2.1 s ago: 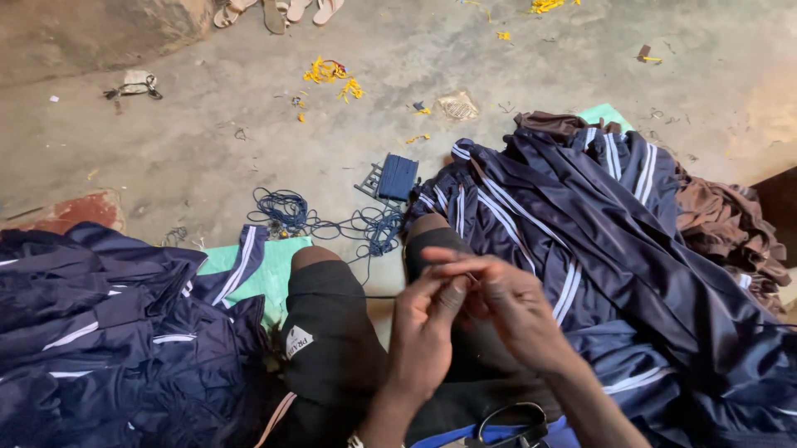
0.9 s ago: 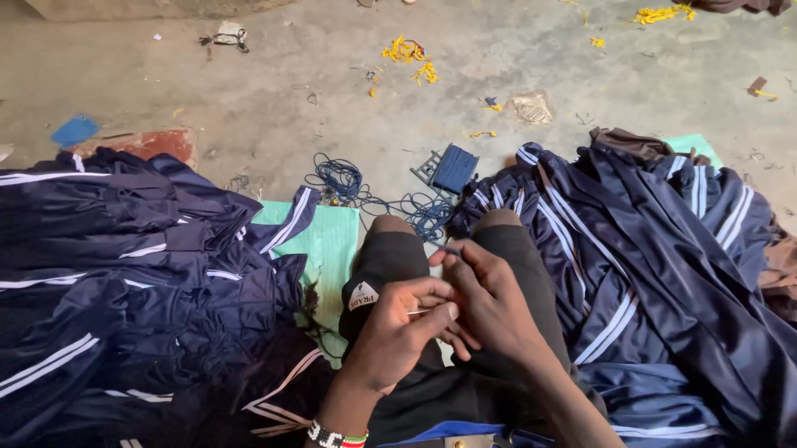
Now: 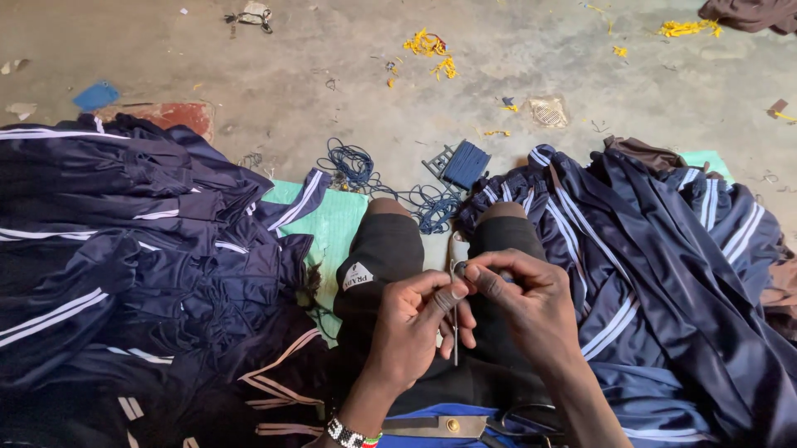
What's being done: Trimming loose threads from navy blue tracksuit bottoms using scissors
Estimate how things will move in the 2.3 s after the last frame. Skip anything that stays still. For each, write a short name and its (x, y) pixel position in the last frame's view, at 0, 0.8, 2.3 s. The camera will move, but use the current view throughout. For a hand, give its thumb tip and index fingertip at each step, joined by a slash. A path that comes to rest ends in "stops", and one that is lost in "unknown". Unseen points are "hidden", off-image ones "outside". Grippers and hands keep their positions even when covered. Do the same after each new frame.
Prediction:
left hand: (465, 285)/(473, 301) (475, 296)/(480, 309) (461, 289)/(461, 279)

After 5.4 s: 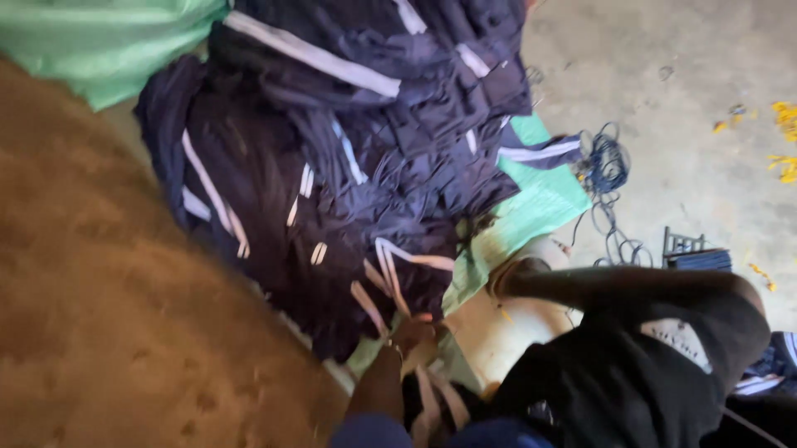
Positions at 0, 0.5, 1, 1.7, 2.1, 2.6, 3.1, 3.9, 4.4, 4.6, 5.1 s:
navy tracksuit bottoms with white stripes: (408, 274) (408, 274) (430, 245) outside outside (790, 369) outside outside outside outside outside
left hand: (437, 326)/(433, 312) (432, 312)/(437, 302) (420, 178)/(417, 179) outside outside (702, 307)/(702, 275) outside outside outside outside outside

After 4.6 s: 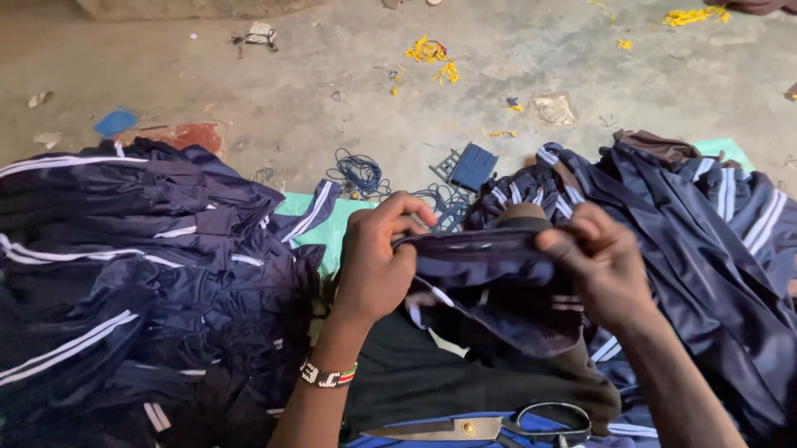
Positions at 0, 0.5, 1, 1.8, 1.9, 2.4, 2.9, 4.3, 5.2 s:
navy tracksuit bottoms with white stripes: (492, 286) (510, 310) (489, 304) (482, 348) (479, 346) (474, 294) (482, 315) (490, 257) (481, 282)
thin metal threading needle: (530, 182) (606, 168) (509, 275) (510, 297) hidden hidden hidden hidden hidden
left hand: (400, 251)/(433, 224) (474, 301)/(508, 263) (453, 295)/(480, 263) (486, 331)/(507, 287) (483, 321)/(495, 284) (420, 287)/(445, 267) (463, 295)/(468, 275) (473, 231)/(469, 225) (436, 274)/(462, 242)
right hand: (536, 238)/(579, 249) (555, 213)/(606, 228) (543, 266)/(591, 299) (478, 309)/(471, 278) (468, 306)/(461, 297) (493, 262)/(497, 259) (458, 291)/(462, 265) (510, 222)/(518, 216) (492, 249)/(502, 233)

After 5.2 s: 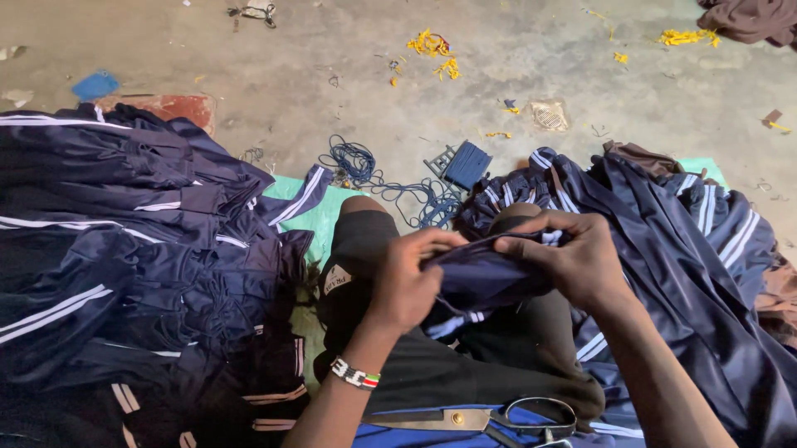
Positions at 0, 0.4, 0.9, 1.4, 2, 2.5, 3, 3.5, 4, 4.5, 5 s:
navy tracksuit bottoms with white stripes: (486, 280) (484, 292) (502, 281) (506, 277) (480, 272) (484, 285) (483, 291) (497, 277) (485, 250) (523, 241) (504, 284)
left hand: (441, 269)/(470, 239) (487, 267)/(490, 267) (475, 260)/(463, 280) (514, 244)/(512, 251) (431, 272)/(456, 249) (450, 285)/(459, 251) (484, 269)/(487, 275) (460, 246)/(435, 286) (466, 239)/(422, 288) (511, 189)/(468, 233) (495, 237)/(511, 228)
right hand: (499, 248)/(509, 232) (500, 242)/(504, 251) (582, 261)/(593, 275) (536, 247)/(552, 255) (518, 241)/(524, 242) (489, 257)/(497, 237) (487, 240)/(499, 255) (550, 247)/(549, 266) (558, 221)/(565, 214) (576, 270)/(581, 169) (482, 236)/(487, 201)

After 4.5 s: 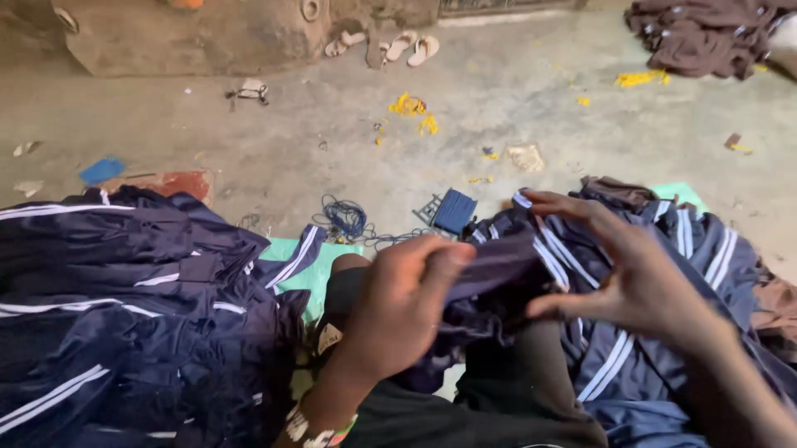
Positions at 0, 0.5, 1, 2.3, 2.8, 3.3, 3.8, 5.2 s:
navy tracksuit bottoms with white stripes: (479, 292) (482, 330) (478, 317) (479, 326) (487, 306) (477, 291) (505, 293) (489, 322)
left hand: (462, 248)/(433, 289) (468, 285)/(481, 276) (454, 297)/(459, 293) (474, 289)/(479, 294) (440, 298)/(440, 305) (412, 277)/(435, 295) (493, 266)/(473, 287) (469, 316)/(472, 306)
right hand: (545, 310)/(536, 216) (455, 286)/(458, 252) (478, 277)/(481, 268) (483, 271)/(480, 287) (573, 261)/(571, 265) (582, 252)/(589, 240) (514, 267)/(525, 238) (486, 285)/(485, 282)

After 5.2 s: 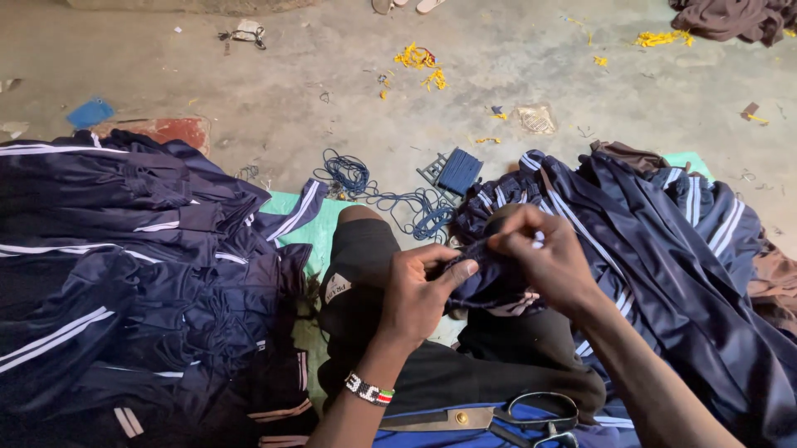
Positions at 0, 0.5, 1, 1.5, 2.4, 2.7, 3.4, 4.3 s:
navy tracksuit bottoms with white stripes: (492, 276) (489, 285) (501, 285) (482, 310) (497, 266) (493, 279) (472, 249) (512, 282)
thin metal threading needle: hidden hidden (479, 248) (537, 229) (623, 202) hidden hidden hidden
tangled blue drawstring cord: (386, 194) (386, 194) (386, 194) (386, 194) (389, 190) (399, 189) (404, 183) (404, 183)
left hand: (473, 269)/(476, 260) (456, 280)/(472, 262) (481, 236)/(487, 239) (462, 210)/(468, 216) (489, 270)/(500, 274) (461, 275)/(459, 297) (512, 280)/(502, 290) (452, 261)/(455, 252)
right hand: (491, 240)/(491, 238) (490, 251)/(501, 253) (506, 240)/(508, 251) (484, 239)/(463, 242) (636, 181)/(648, 189) (674, 172)/(680, 195) (558, 238)/(556, 247) (572, 253)/(610, 243)

